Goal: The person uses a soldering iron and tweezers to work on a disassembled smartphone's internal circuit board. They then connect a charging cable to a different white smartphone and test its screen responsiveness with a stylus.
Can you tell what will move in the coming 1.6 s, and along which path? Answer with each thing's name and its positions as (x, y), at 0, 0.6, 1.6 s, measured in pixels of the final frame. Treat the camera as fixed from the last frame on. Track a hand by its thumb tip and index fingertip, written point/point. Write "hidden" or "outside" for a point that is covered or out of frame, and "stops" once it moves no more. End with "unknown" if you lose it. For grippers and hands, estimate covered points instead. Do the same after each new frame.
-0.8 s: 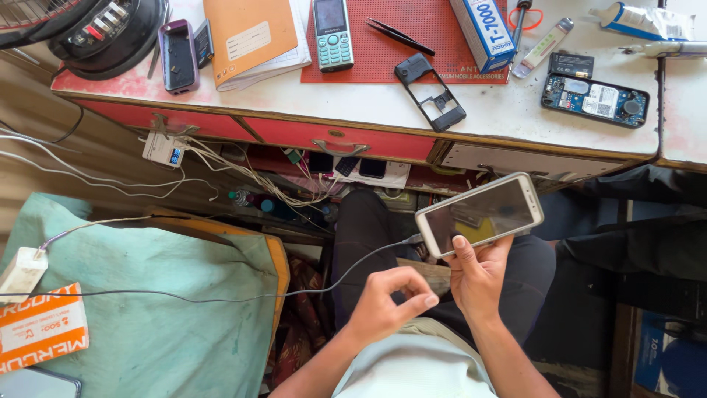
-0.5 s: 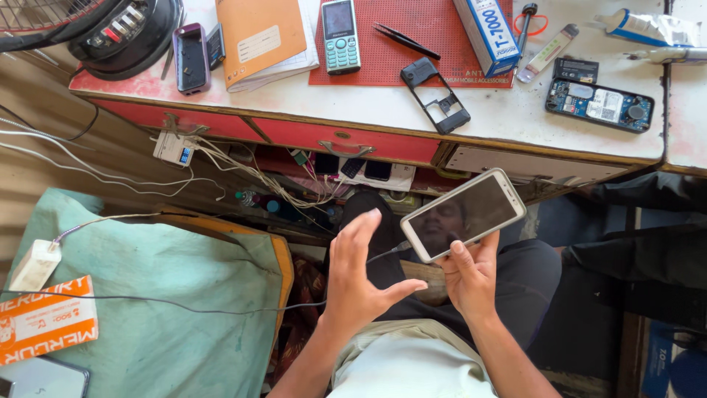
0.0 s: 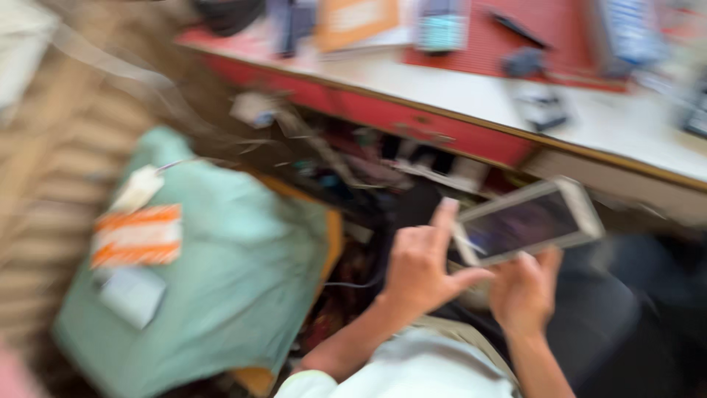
white smartphone: (526, 222) (513, 213) (522, 208)
black charging cable: (335, 284) (331, 287) (290, 264)
left hand: (487, 278)/(444, 202) (475, 271)/(445, 209) (451, 242)/(444, 229)
right hand: (524, 258)/(534, 238) (521, 248)/(514, 251) (529, 240)/(531, 208)

